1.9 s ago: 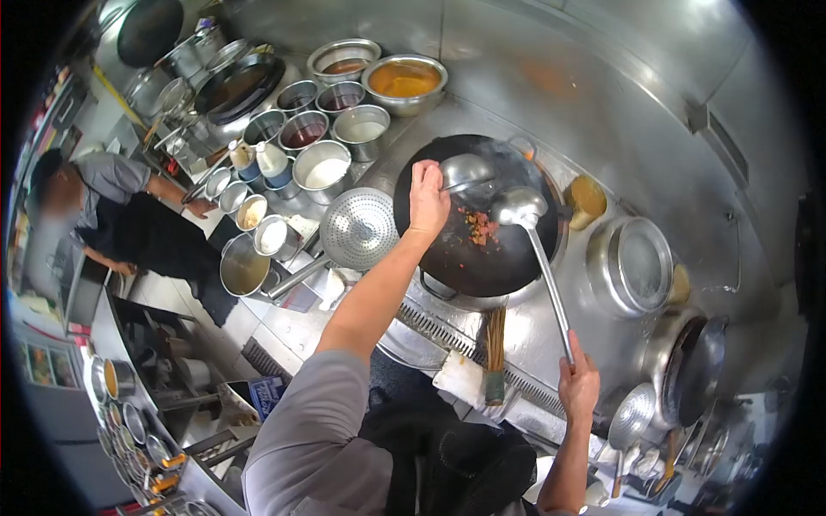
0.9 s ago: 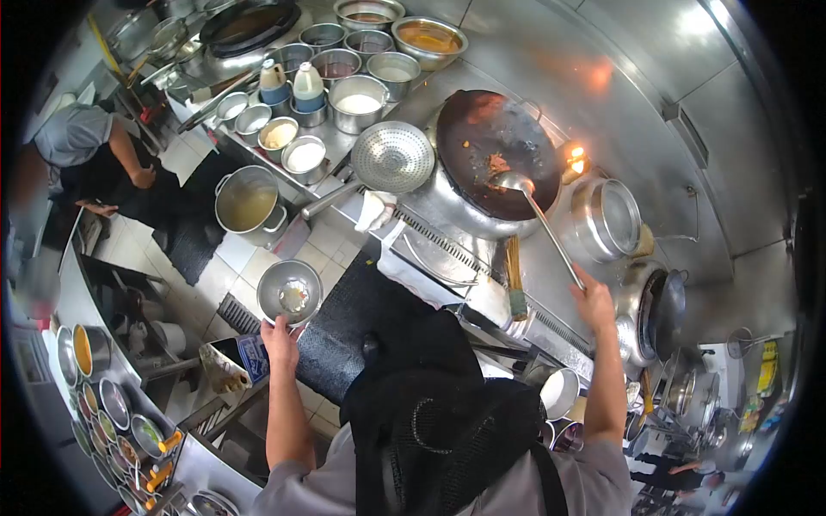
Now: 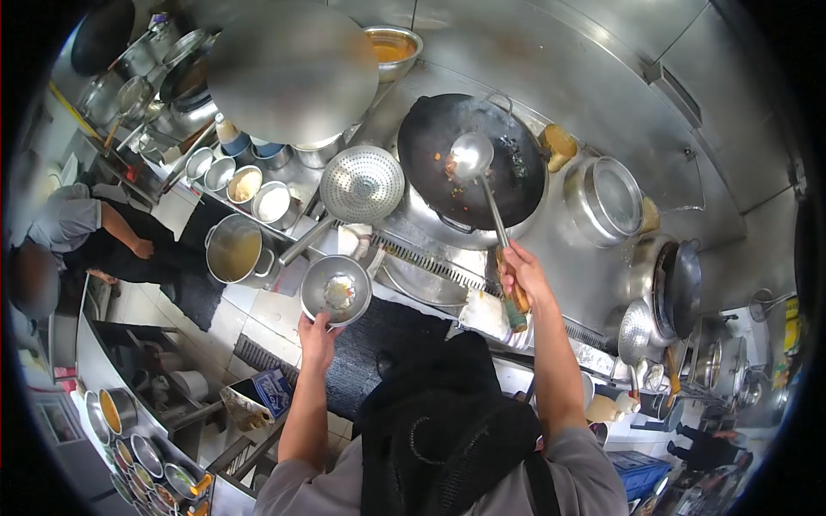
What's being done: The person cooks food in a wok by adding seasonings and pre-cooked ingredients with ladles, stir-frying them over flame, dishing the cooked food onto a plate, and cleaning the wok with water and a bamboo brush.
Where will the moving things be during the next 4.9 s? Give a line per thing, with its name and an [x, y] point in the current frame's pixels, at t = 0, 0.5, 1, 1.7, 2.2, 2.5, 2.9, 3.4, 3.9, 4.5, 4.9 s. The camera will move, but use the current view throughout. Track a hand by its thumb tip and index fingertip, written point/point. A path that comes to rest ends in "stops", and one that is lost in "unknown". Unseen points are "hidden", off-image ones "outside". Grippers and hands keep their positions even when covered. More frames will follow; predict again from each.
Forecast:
long steel ladle with wooden handle: [494, 212] [496, 209] [514, 218] [513, 176] [527, 223] [533, 187] [485, 190] [477, 189] [506, 192] [326, 66] [316, 68]
small steel bowl: [336, 290] [359, 255] [359, 196] [361, 185] [361, 185] [361, 185] [358, 187] [358, 189] [353, 183] [347, 195] [334, 187]
left hand: [326, 311]/[321, 300] [350, 279]/[341, 266] [352, 205]/[343, 208] [474, 250]/[477, 221] [440, 244]/[438, 224] [371, 232]/[366, 219] [343, 205]/[326, 195] [345, 200]/[334, 195] [336, 196]/[327, 197] [330, 208]/[323, 211] [319, 201]/[312, 206]
right hand: [508, 248]/[507, 237] [514, 247]/[509, 237] [554, 276]/[551, 252] [525, 229]/[529, 210] [571, 281]/[567, 257] [542, 245]/[547, 228] [501, 235]/[503, 226] [482, 243]/[495, 228] [496, 253]/[513, 238] [330, 87]/[344, 76] [319, 86]/[332, 79]

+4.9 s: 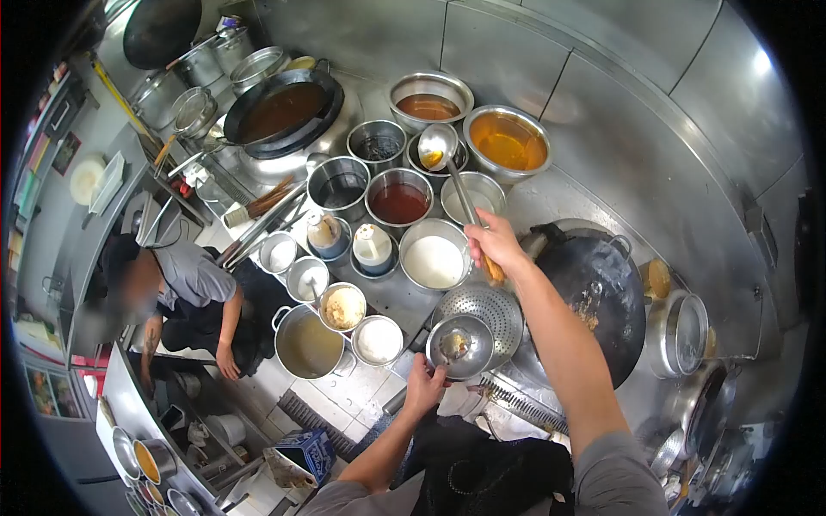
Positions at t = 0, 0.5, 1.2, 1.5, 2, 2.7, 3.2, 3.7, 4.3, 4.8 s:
long steel ladle with wooden handle: [461, 192] [611, 325] [639, 417] [615, 374] [648, 403] [620, 353] [625, 373] [602, 376] stops
small steel bowl: [460, 346] [450, 338] [503, 361] [468, 327] stops
left hand: [443, 365]/[433, 366] [434, 363]/[427, 359] [486, 384]/[478, 380] [452, 342]/[441, 337] [579, 410]/[579, 407] [574, 405]/[575, 401] [566, 410]/[575, 402] [503, 370]/[508, 357] [555, 416]/[569, 401] [552, 420]/[568, 393]
right hand: [468, 231]/[476, 209] [615, 400]/[624, 370] [657, 470]/[661, 451] [624, 426]/[629, 403] [671, 450]/[671, 431] [629, 402]/[632, 383] [628, 434]/[638, 412] [602, 422]/[603, 406] [596, 422]/[601, 405] [608, 434]/[616, 412]

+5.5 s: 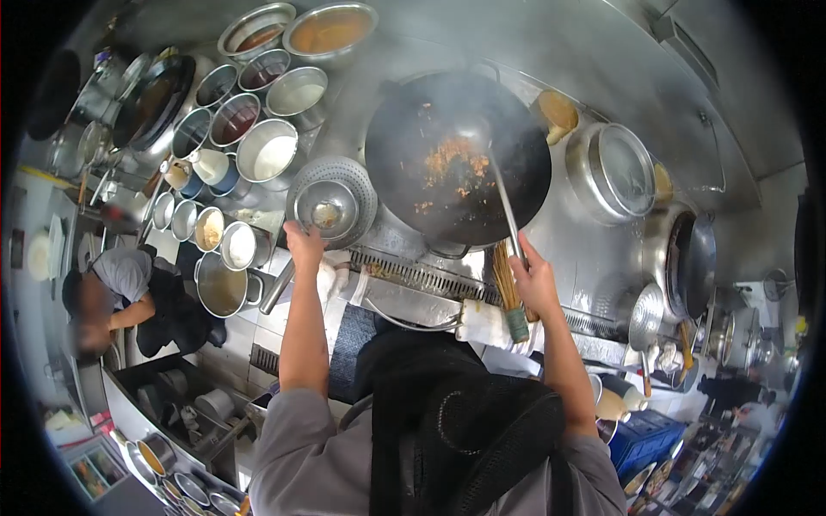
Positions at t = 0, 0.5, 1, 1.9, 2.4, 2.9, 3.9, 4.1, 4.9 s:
long steel ladle with wooden handle: [503, 196] [490, 218] [555, 215] [231, 333] [236, 316] [225, 322] [502, 231] [556, 242] [553, 226]
small steel bowl: [325, 209] [321, 258] [308, 288] [228, 402] [229, 418] [221, 407] [390, 174] [418, 159] [417, 146]
left hand: [316, 227]/[300, 223] [314, 288]/[295, 283] [307, 316]/[289, 315] [235, 420]/[232, 421] [237, 436]/[235, 438] [231, 424]/[228, 427] [372, 199]/[366, 192] [402, 176]/[396, 169] [399, 177]/[389, 167]
right hand: [515, 260]/[524, 235] [515, 269]/[512, 244] [580, 289]/[580, 262] [261, 366]/[257, 341] [249, 335]/[249, 313] [242, 347]/[246, 325] [544, 351]/[554, 309] [563, 341]/[576, 309] [563, 303]/[571, 272]

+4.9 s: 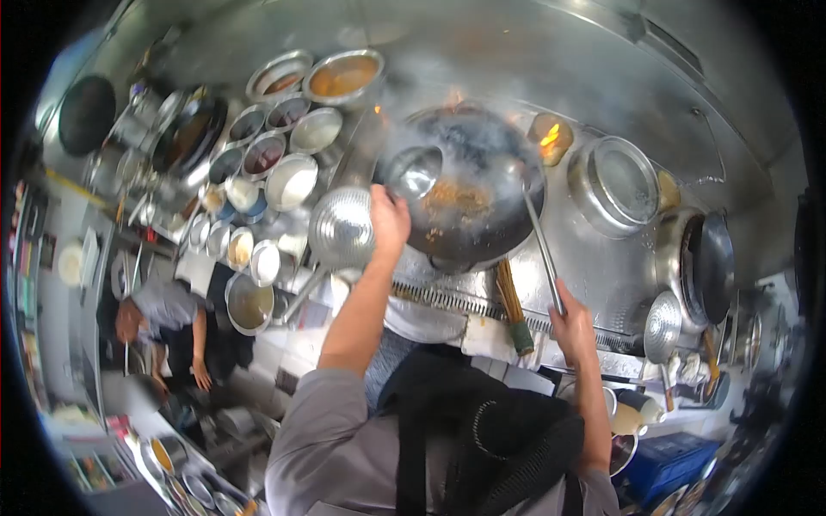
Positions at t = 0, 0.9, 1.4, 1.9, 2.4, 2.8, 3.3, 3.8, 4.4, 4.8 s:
long steel ladle with wooden handle: [537, 232] [517, 252] [485, 216] [473, 241] [482, 213] [505, 209] [224, 167] [220, 174] [240, 159] [510, 218]
small steel bowl: [413, 173] outside hidden hidden hidden hidden hidden hidden hidden hidden
wide sauce bottle with white spout: [244, 196] [244, 196] [244, 196] [244, 196] [244, 196] [244, 196] [244, 196] [222, 211] [232, 245] [328, 247]
left hand: [399, 200]/[390, 192] outside [460, 282]/[457, 267] [433, 270]/[432, 261] [431, 272]/[433, 256] [287, 247]/[265, 235] [256, 199]/[222, 199] [228, 208]/[199, 214] [245, 246]/[209, 241] [345, 243]/[331, 209]
right hand: [554, 305]/[559, 274] [587, 302]/[578, 274] [502, 270]/[508, 249] [520, 318]/[519, 286] [492, 283]/[502, 260] [526, 292]/[528, 262] [245, 191]/[250, 170] [233, 189]/[238, 171] [271, 195]/[273, 170] [535, 306]/[537, 270]

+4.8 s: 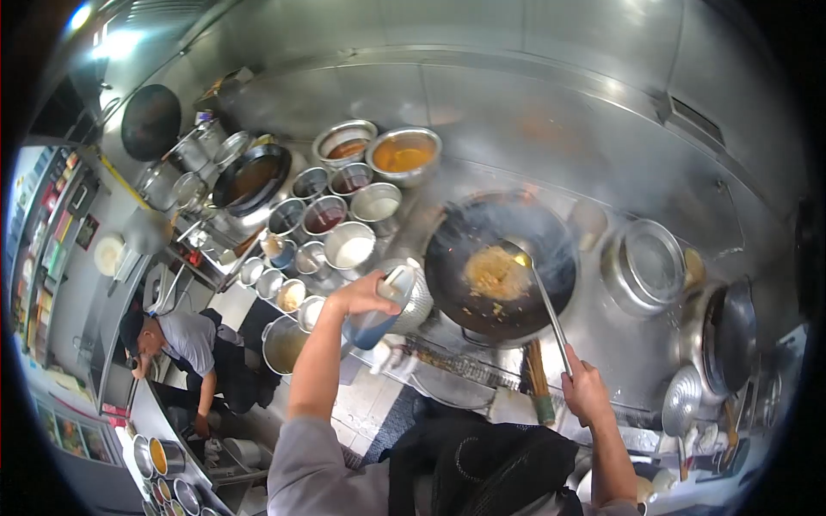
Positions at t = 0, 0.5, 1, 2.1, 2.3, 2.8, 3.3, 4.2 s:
long steel ladle with wooden handle: [545, 299] [567, 320] [341, 200] [301, 195] [299, 198] [373, 201] [513, 315] [500, 310]
wide sauce bottle with white spout: [381, 310] [402, 297] [292, 248] [300, 257] stops
slim dark sauce bottle with white spout: [276, 249] [276, 249] [276, 249] [275, 247] [275, 246] [254, 244] [345, 281] [335, 271]
left hand: [399, 309]/[388, 276] [411, 310]/[400, 270] [302, 246]/[272, 240] [285, 248]/[254, 244] [286, 248]/[256, 246] [260, 238]/[239, 241] [355, 283]/[350, 253] [346, 270]/[323, 250]
right hand: [559, 378]/[564, 346] [587, 390]/[589, 361] [359, 245]/[369, 224] [305, 212]/[314, 200] [302, 216]/[311, 204] [390, 247]/[397, 231] [524, 379]/[533, 355] [508, 355]/[519, 339]

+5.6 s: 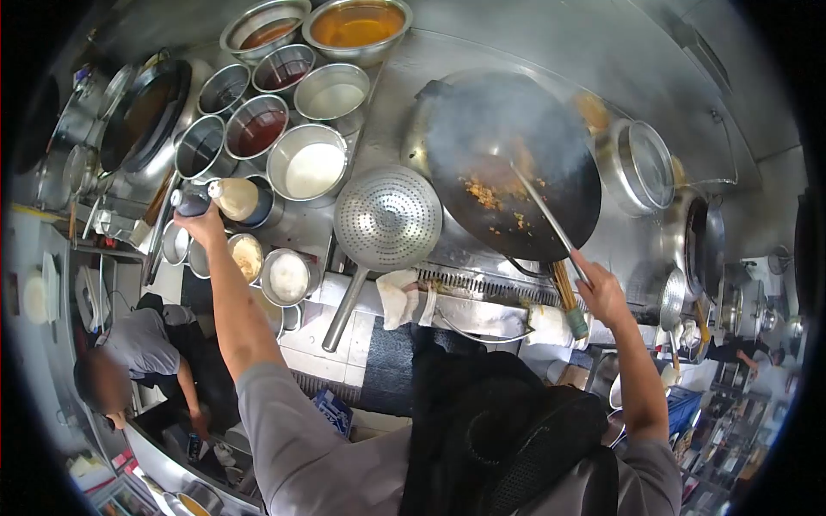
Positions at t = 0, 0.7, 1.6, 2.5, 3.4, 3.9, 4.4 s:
long steel ladle with wooden handle: [542, 206] [590, 218] [655, 319] [186, 446] [152, 393] [154, 395] [151, 382]
left hand: [213, 193]/[176, 206] [562, 293]/[566, 270] [645, 280]/[644, 255] [168, 463]/[189, 460] [131, 399]/[151, 400] [133, 403]/[155, 405] [128, 385]/[151, 389]
right hand: [583, 282]/[578, 252] [613, 286]/[615, 261] [705, 370]/[675, 364] [201, 260]/[209, 254] [231, 264]/[239, 261] [231, 258]/[239, 257] [239, 264]/[245, 265]

